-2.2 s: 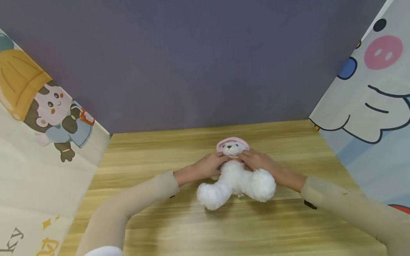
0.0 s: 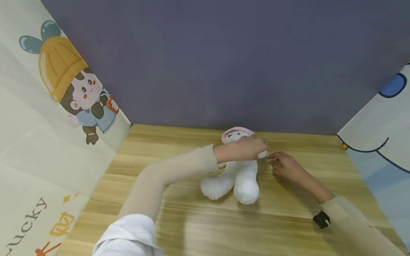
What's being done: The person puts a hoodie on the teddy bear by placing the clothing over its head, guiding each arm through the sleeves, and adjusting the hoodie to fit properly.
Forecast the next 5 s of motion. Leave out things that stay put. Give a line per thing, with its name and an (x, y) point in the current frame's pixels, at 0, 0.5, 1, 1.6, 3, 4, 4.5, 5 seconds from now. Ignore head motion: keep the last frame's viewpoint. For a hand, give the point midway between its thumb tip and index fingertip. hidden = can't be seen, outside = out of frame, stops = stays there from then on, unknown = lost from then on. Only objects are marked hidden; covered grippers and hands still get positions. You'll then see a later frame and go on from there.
white teddy bear: (238, 168) (239, 169) (247, 162) (230, 162) (234, 168) (234, 169) (235, 163) (233, 165)
small pink hoodie: (238, 133) (242, 134) (242, 132) (230, 135) (236, 142) (237, 141) (238, 134) (236, 136)
left hand: (267, 155) (261, 147) (234, 143) (210, 142) (234, 143) (233, 143) (234, 137) (235, 144)
right hand: (274, 162) (270, 160) (278, 149) (262, 144) (242, 145) (241, 145) (245, 137) (242, 143)

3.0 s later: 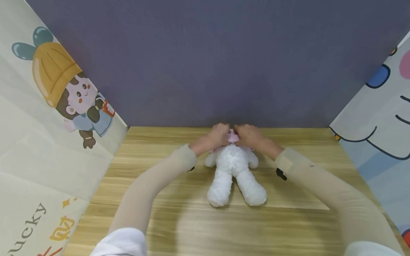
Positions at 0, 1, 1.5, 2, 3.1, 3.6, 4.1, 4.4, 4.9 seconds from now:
small pink hoodie: (233, 138) (233, 137) (234, 129) (233, 131) (235, 137) (234, 138) (235, 136) (234, 133) (231, 136)
left hand: (231, 139) (230, 138) (231, 133) (232, 139) (234, 139) (232, 147) (232, 136) stops
right hand: (239, 140) (238, 140) (241, 132) (239, 138) (243, 141) (243, 142) (240, 134) (238, 134) (236, 136)

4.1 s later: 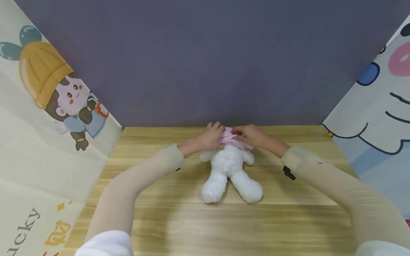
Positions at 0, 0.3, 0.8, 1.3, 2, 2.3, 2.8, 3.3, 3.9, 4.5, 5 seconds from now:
small pink hoodie: (230, 138) (229, 135) (226, 138) (231, 139) (229, 142) (228, 141) (225, 141) (227, 143) (226, 142) (226, 145) (227, 147)
left hand: (227, 138) (227, 135) (225, 137) (228, 137) (226, 136) (224, 138) (222, 138) (220, 146) (224, 146) (221, 157) (225, 160)
right hand: (235, 136) (233, 136) (231, 138) (233, 139) (236, 142) (233, 141) (231, 137) (238, 148) (233, 144) (231, 158) (233, 164)

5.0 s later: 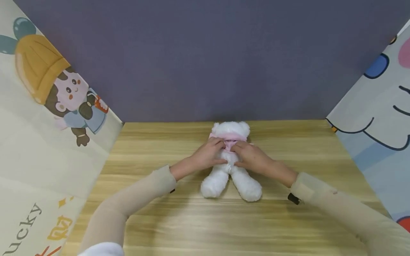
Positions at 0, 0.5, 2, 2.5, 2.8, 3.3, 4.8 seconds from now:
white teddy bear: (229, 159) (230, 161) (234, 153) (235, 154) (237, 151) (236, 150) (232, 160)
left hand: (227, 156) (224, 163) (224, 130) (227, 135) (231, 132) (230, 121) (218, 156)
right hand: (236, 160) (240, 166) (244, 125) (241, 130) (243, 129) (240, 120) (248, 151)

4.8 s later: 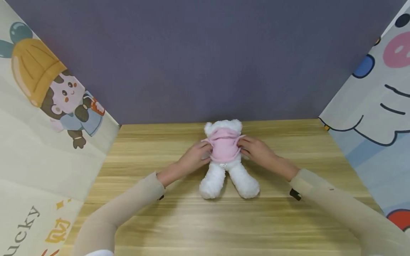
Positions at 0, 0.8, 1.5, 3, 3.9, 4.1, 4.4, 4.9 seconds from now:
white teddy bear: (226, 159) (226, 161) (224, 164) (231, 170) (228, 154) (229, 153) (230, 155) (233, 154)
small pink hoodie: (225, 146) (225, 146) (224, 149) (231, 156) (224, 140) (226, 138) (227, 142) (228, 138)
left hand: (213, 155) (212, 155) (214, 162) (223, 173) (216, 131) stops
right hand: (241, 149) (243, 155) (238, 163) (245, 172) (241, 128) (237, 127) (238, 130) (239, 125)

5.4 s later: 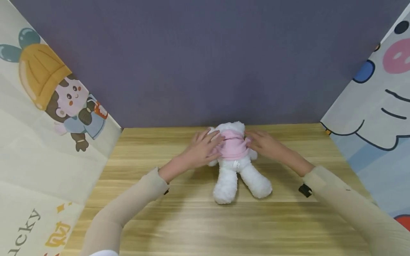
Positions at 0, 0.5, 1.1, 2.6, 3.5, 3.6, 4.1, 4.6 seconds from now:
white teddy bear: (234, 161) (233, 160) (232, 159) (210, 158) (212, 160) stops
small pink hoodie: (233, 145) (229, 142) (224, 139) (207, 139) (210, 144) (210, 145) stops
right hand: (249, 139) (260, 148) (258, 150) (220, 150) stops

